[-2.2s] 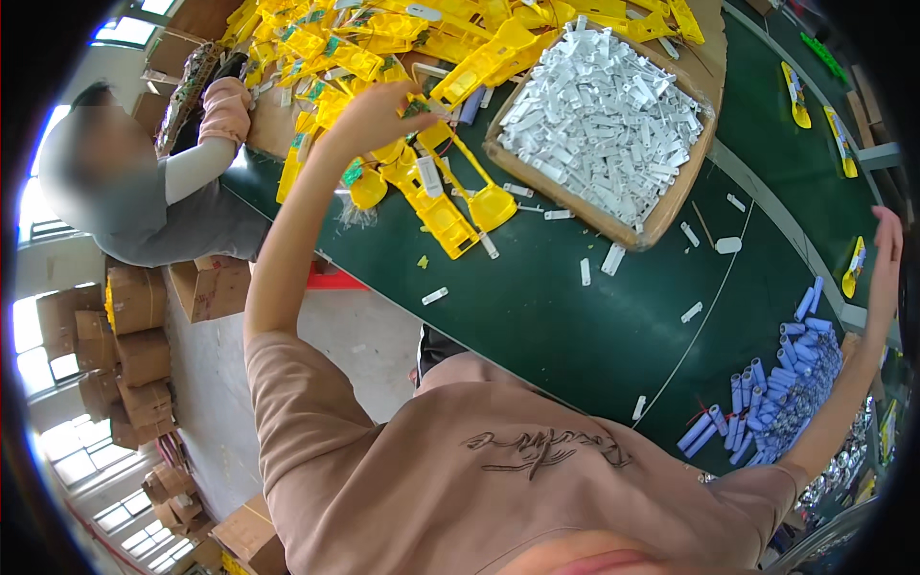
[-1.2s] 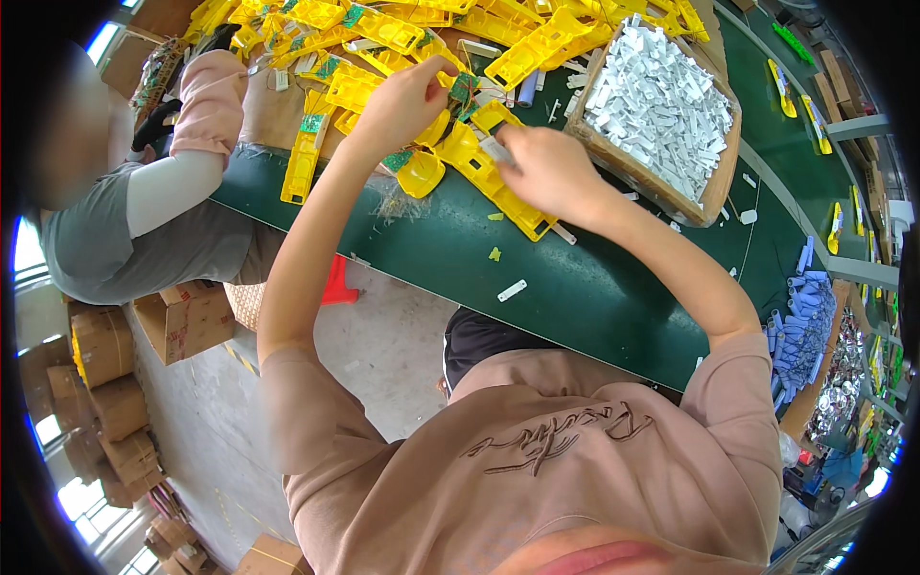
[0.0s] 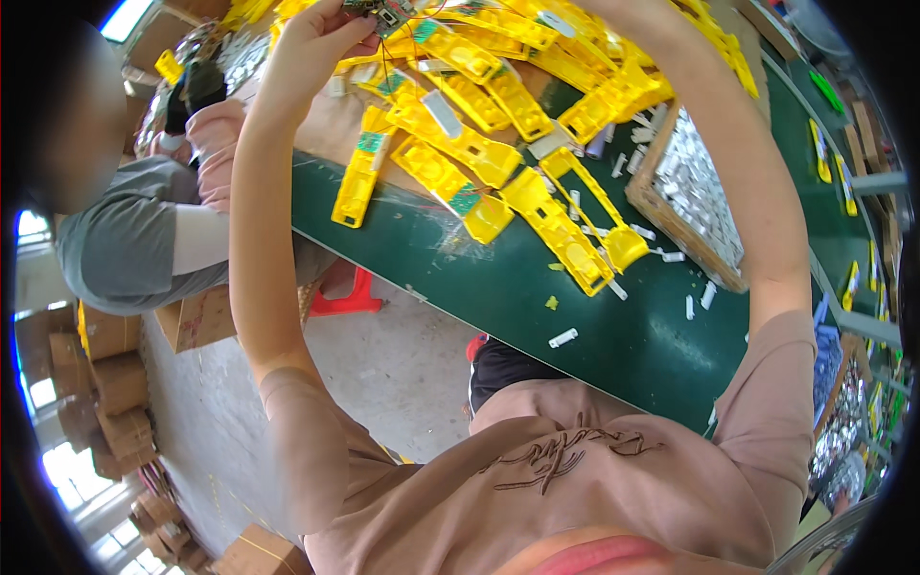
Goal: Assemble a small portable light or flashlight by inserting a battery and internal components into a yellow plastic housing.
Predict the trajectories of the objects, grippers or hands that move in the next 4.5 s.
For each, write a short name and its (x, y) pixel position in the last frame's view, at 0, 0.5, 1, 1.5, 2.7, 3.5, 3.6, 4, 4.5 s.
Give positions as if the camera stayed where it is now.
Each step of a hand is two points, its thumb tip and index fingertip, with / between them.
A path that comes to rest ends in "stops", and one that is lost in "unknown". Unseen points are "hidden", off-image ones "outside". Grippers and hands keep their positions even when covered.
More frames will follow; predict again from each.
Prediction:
yellow flashlight housing with circuit board: hidden hidden (364, 21) (370, 4) (808, 284) (752, 317) (742, 312) (720, 313) (711, 389)
white light module with wires: hidden hidden hidden hidden (709, 387) (824, 365) (801, 354) (785, 326) (768, 351)
left hand: (376, 23)/(387, 3) (265, 57)/(264, 56) (388, 13)/(342, 27) (360, 10)/outside (858, 234)/(853, 226) (733, 350)/(736, 299) (723, 344)/(726, 301) (699, 333)/(709, 299) (714, 393)/(703, 360)
right hand: outside (347, 78)/(342, 74) (542, 42)/(533, 48) (581, 62)/(570, 58) (799, 357)/(760, 280) (819, 390)/(785, 385) (803, 372)/(769, 377) (794, 338)/(760, 350) (755, 347)/(777, 336)

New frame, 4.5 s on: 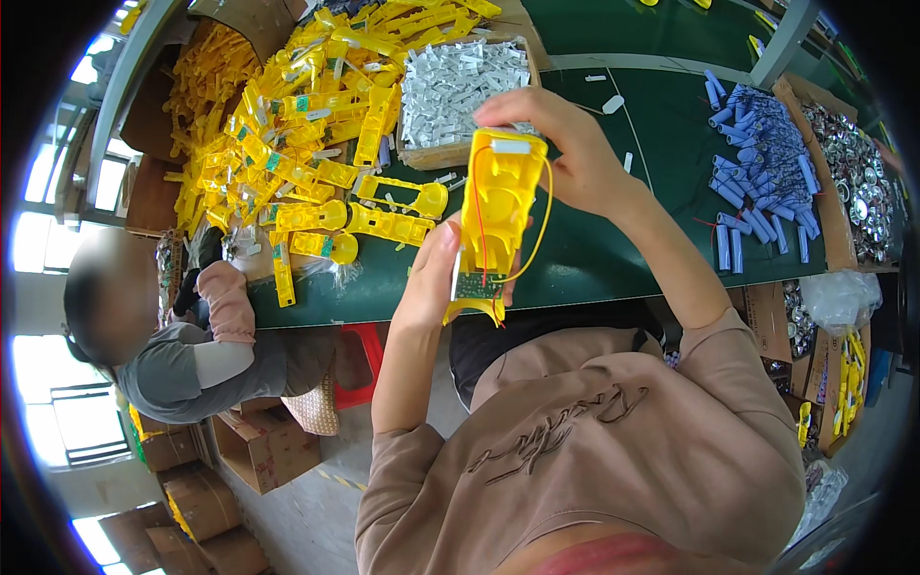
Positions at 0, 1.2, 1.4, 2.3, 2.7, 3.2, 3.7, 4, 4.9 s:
yellow flashlight housing with circuit board: (496, 223) (464, 191) (474, 176) (438, 138) (447, 126) (486, 132) (514, 142) (517, 160) (471, 198)
blue cylindrical battery: hidden hidden hidden hidden hidden (730, 162) (599, 124) (531, 152) (464, 178)
left hand: (440, 218)/(511, 214) (442, 199)/(463, 175) (458, 190)/(469, 162) (465, 143)/(438, 118) (486, 129)/(456, 101) (519, 142)/(506, 104) (533, 163)/(518, 128) (533, 188)/(516, 137) (474, 197)/(479, 175)
right hand: (499, 156)/(479, 128) (512, 178)/(485, 148) (493, 178)/(501, 168) (480, 159)/(491, 153) (508, 151)/(512, 140) (727, 191)/(727, 181) (610, 125)/(603, 102) (533, 132)/(524, 110) (515, 85)/(519, 76)

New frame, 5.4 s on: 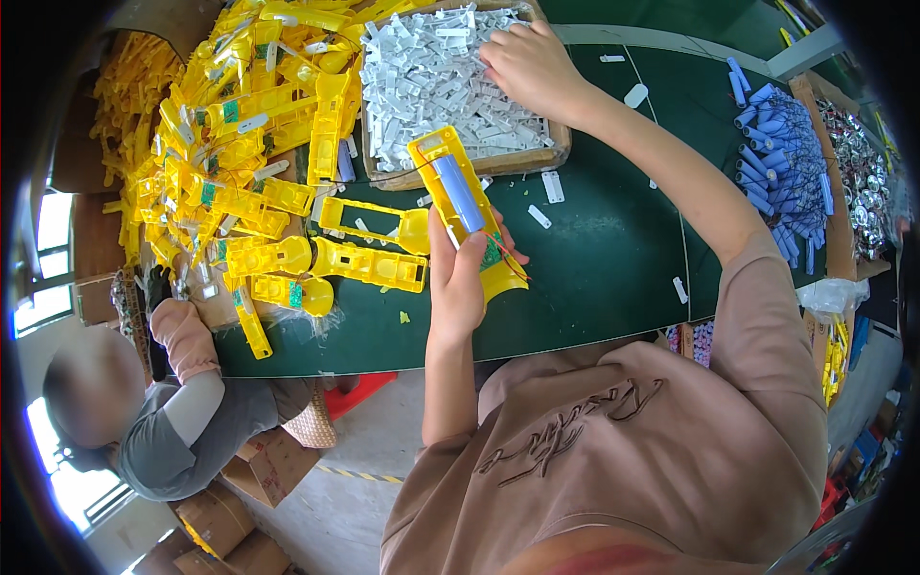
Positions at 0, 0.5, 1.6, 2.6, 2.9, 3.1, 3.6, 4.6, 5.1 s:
yellow flashlight housing with circuit board: (468, 227) (474, 241) (517, 181) (742, 29) stops
blue cylindrical battery: (468, 220) (485, 253) (517, 161) (739, 23) stops
small white plastic clip: (482, 57) (509, 226) (496, 95) hidden hidden hidden hidden hidden hidden
yellow flashlight housing with circuit board: hidden hidden hidden (254, 112) (250, 110) (213, 119) (334, 135) (328, 249) (480, 259)
white light module with wires: hidden hidden hidden hidden hidden hidden (633, 317) (660, 249) (523, 237)
right hand: (486, 66)/(492, 59) (537, 206)/(522, 199) (541, 113)/(518, 121) (732, 17)/(733, 24) (748, 12)/(751, 15) outside (471, 187)/(433, 181) (694, 217)/(589, 151) (556, 256)/(565, 278)

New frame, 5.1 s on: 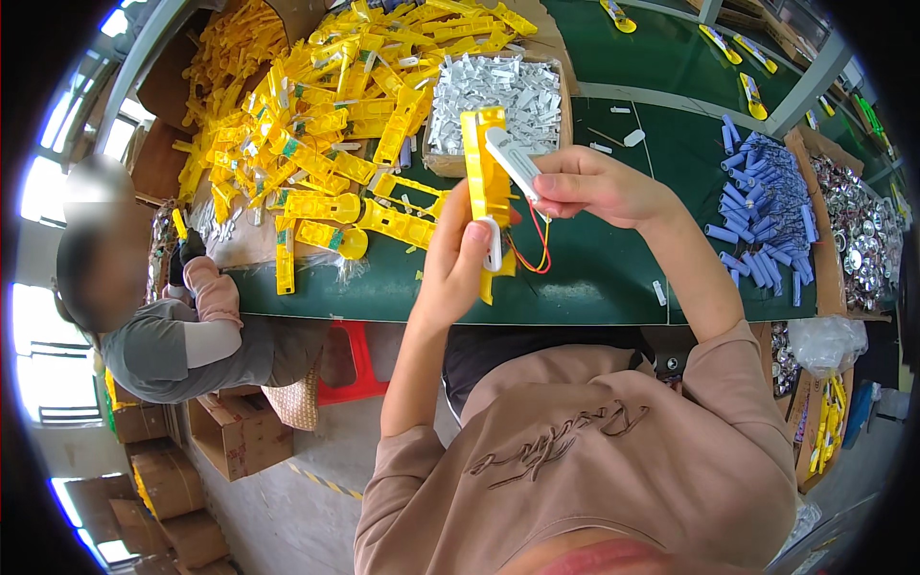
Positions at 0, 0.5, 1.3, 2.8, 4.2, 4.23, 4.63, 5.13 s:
yellow flashlight housing with circuit board: (487, 194) (529, 237) (515, 233) (466, 187) (438, 182) (442, 181) (490, 200) (500, 215)
small white plastic clip: hidden hidden hidden hidden (506, 121) (505, 122) (481, 138) (497, 154)
left hand: (479, 216)/(480, 172) (490, 254)/(523, 233) (468, 253)/(513, 211) (458, 209)/(456, 178) (453, 205)/(439, 175) (455, 207)/(440, 176) (503, 237)/(484, 189) (510, 254)/(490, 198)
right hand: (532, 173)/(543, 207) (561, 162)/(525, 135) (512, 166)/(501, 137) (494, 209)/(506, 205) (505, 127)/(509, 123) (502, 130)/(507, 126) (497, 149)/(501, 141) (507, 163)/(504, 146)

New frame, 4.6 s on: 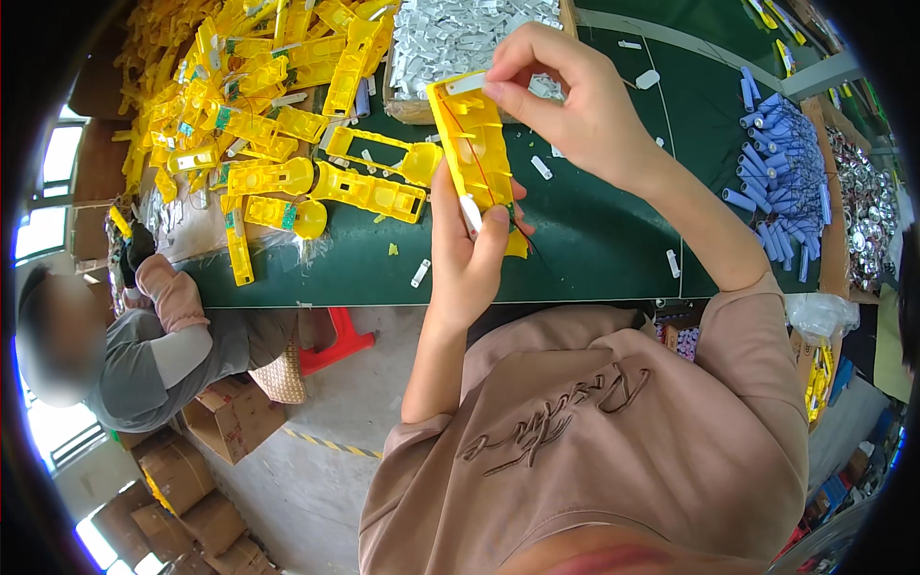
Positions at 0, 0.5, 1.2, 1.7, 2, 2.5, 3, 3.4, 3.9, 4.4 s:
yellow flashlight housing with circuit board: (477, 161) (493, 182) (490, 186) (526, 175) (540, 173) (519, 174) (506, 170) (497, 178) (537, 112) (780, 77)
small white plastic clip: (466, 83) (490, 106) (486, 116) (524, 107) (536, 106) (505, 108) (489, 104) (478, 114) hidden hidden
blue cylindrical battery: hidden hidden hidden (708, 163) (568, 180) (533, 163) (516, 157) (501, 159) (549, 100) hidden
left hand: (497, 208)/(469, 146) (507, 232)/(478, 159) (498, 221)/(492, 175) (535, 212)/(527, 169) (553, 221)/(533, 160) (539, 207)/(516, 156) (528, 202)/(502, 157) (521, 203)/(502, 156) (577, 164)/(537, 106) (307, 58)/(300, 39)
right hand: (490, 97)/(495, 86) (506, 119)/(500, 94) (689, 121)/(687, 113) (715, 174)/(720, 165) (566, 178)/(584, 188) (531, 155)/(542, 160) (518, 147)/(527, 155) (497, 157)/(518, 170) (526, 129)/(535, 93) (767, 59)/(775, 57)

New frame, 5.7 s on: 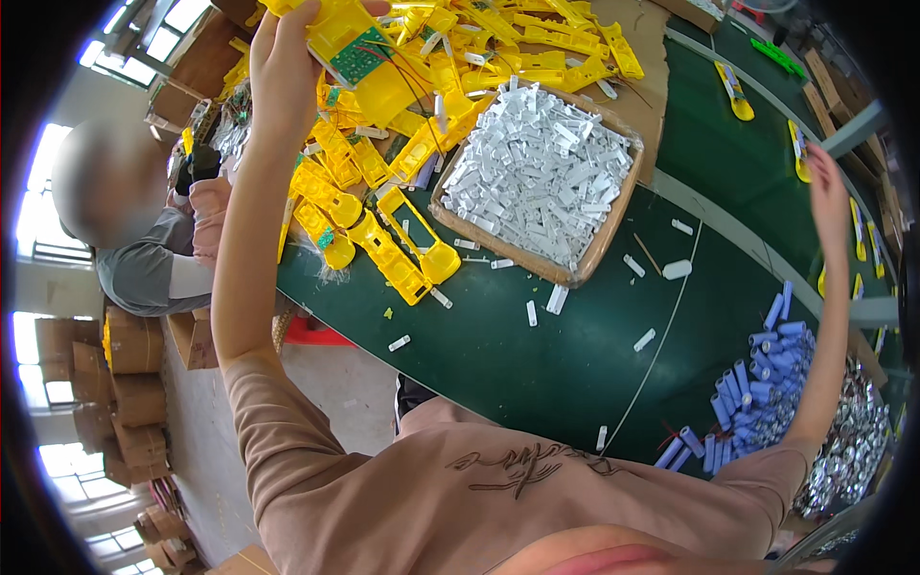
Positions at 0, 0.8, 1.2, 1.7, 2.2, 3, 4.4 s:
yellow flashlight housing with circuit board: (349, 50) (319, 224) (404, 282) (499, 324) (449, 379) (460, 323) (441, 224)
white light module with wires: (440, 112) (563, 410) (441, 321) (520, 280) (503, 309) hidden hidden
left hand: (298, 5)/outside (273, 196)/(332, 183) (382, 315)/(414, 267) (481, 356)/(488, 314) (393, 347)/(486, 375) (416, 303)/(465, 299) (453, 261)/(450, 211)
right hand: (809, 163)/(806, 143) (609, 493)/(534, 300) (437, 324)/(435, 326) (565, 281)/(536, 253) (495, 318)/(537, 295) (460, 319)/(448, 304) (459, 287)/(470, 290)

